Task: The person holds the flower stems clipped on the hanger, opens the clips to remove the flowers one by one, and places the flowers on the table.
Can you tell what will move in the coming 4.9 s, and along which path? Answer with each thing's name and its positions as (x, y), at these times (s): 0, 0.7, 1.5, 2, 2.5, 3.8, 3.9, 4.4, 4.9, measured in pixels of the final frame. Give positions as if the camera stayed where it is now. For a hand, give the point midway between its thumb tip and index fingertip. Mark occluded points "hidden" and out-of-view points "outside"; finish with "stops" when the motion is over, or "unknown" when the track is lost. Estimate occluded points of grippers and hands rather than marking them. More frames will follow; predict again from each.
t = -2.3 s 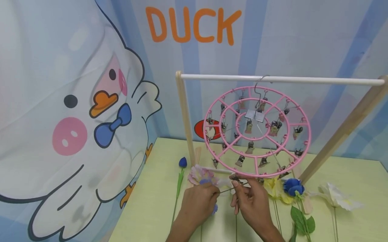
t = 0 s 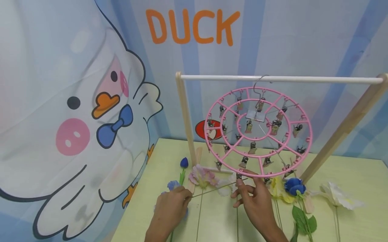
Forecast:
blue iris flower with thin stem: (174, 186) (169, 180) (173, 180) (177, 179) (180, 177) (186, 167) (187, 167) (186, 166) (178, 161)
left hand: (191, 192) (188, 189) (190, 191) (191, 191) (189, 189) (195, 186) (195, 185) (195, 186) (181, 180)
right hand: (235, 169) (245, 180) (211, 194) (210, 199) (205, 203) (198, 198) (197, 198) (195, 199) (203, 194)

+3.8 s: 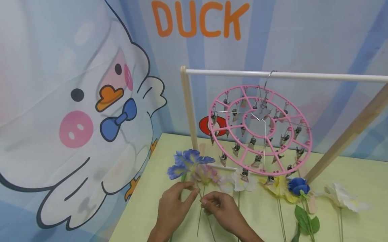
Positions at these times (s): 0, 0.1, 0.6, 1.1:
blue iris flower with thin stem: (189, 163) (189, 163) (189, 163) (181, 157)
left hand: (197, 183) (197, 182) (197, 183) (183, 176)

